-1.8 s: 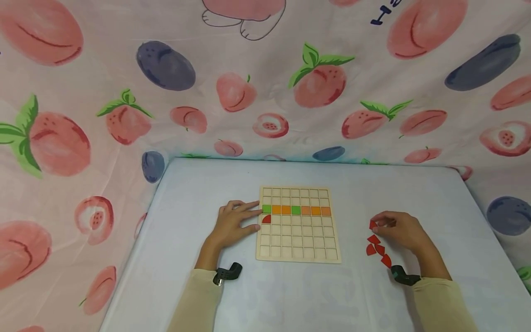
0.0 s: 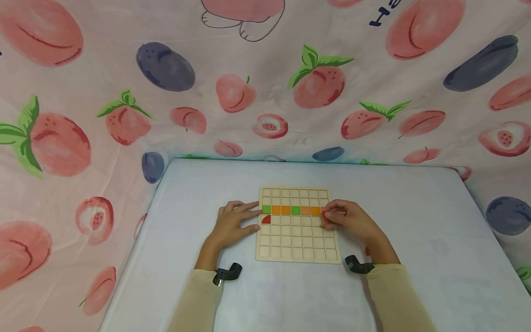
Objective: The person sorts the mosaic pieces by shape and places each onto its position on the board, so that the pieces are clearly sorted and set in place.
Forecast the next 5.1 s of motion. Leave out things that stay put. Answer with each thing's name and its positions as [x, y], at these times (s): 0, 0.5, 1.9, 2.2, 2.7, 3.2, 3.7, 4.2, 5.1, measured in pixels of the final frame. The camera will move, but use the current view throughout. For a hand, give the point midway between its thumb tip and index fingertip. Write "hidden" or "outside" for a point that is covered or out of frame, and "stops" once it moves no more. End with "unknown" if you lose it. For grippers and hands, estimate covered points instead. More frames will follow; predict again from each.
red quarter-circle mosaic piece: [324, 215] [304, 215] [277, 218] stops
right hand: [325, 214] [305, 213] [280, 215] [279, 216] [279, 216] [280, 216] [280, 217] [281, 218] [318, 217]

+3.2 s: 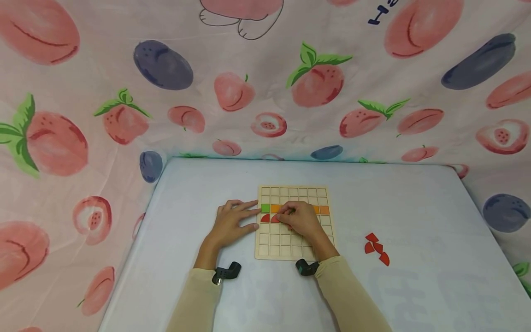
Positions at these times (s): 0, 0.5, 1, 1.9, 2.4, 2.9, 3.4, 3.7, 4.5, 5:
red quarter-circle mosaic piece: [372, 237] [372, 237] [372, 237] [372, 237] [372, 237] [372, 237] [369, 235] [368, 230] [362, 217] [331, 215]
red quarter-circle mosaic piece: [378, 247] [378, 247] [378, 247] [378, 247] [378, 247] [378, 247] [377, 246] [372, 241] stops
right hand: [279, 215] [279, 216] [280, 216] [317, 216] [352, 218] [369, 230] [370, 234] [369, 232] [360, 215] [332, 213]

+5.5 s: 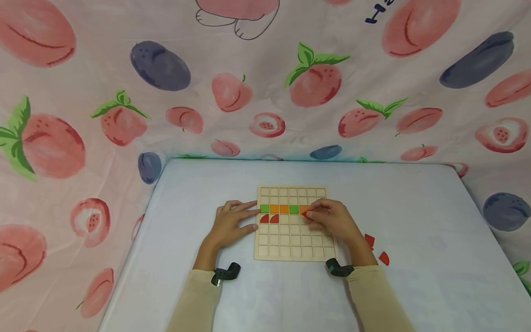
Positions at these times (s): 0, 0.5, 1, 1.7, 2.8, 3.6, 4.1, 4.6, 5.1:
red quarter-circle mosaic piece: [305, 215] [292, 218] [286, 218] stops
right hand: [308, 213] [294, 215] [287, 215] [287, 216] [288, 217] [295, 218] [325, 215] [361, 220] [368, 237]

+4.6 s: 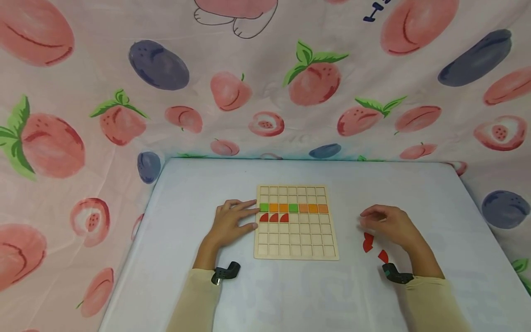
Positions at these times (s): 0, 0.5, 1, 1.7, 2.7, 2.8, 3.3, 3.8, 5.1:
red quarter-circle mosaic piece: [383, 256] [383, 256] [383, 256] [375, 244] [375, 232] [373, 232] [348, 223] [323, 218] [296, 216]
red quarter-circle mosaic piece: [368, 237] [368, 237] [369, 233] [370, 233] [360, 228] stops
red quarter-circle mosaic piece: [368, 246] [368, 246] [364, 237] stops
right hand: [361, 219] [368, 235] [367, 236] [372, 233] [370, 234] [368, 231] [346, 221] [323, 217] [299, 214]

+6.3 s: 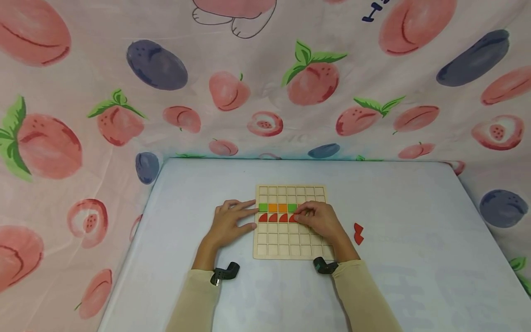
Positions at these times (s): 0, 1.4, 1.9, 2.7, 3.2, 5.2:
red quarter-circle mosaic piece: [358, 228] [358, 228] [358, 228] [358, 229] [355, 223] [327, 217]
right hand: [296, 216] [298, 215] [314, 215] [354, 223] [356, 224] [327, 215]

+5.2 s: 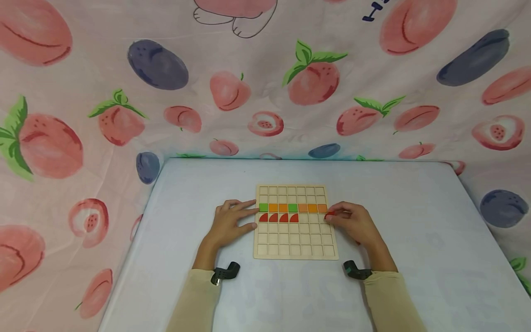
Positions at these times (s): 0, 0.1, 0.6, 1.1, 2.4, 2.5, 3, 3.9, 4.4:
red quarter-circle mosaic piece: [328, 217] [324, 215] [311, 216] [304, 217] stops
right hand: [327, 215] [325, 214] [313, 215] [309, 215] [307, 216] [307, 216] [307, 216] [310, 217] [326, 217]

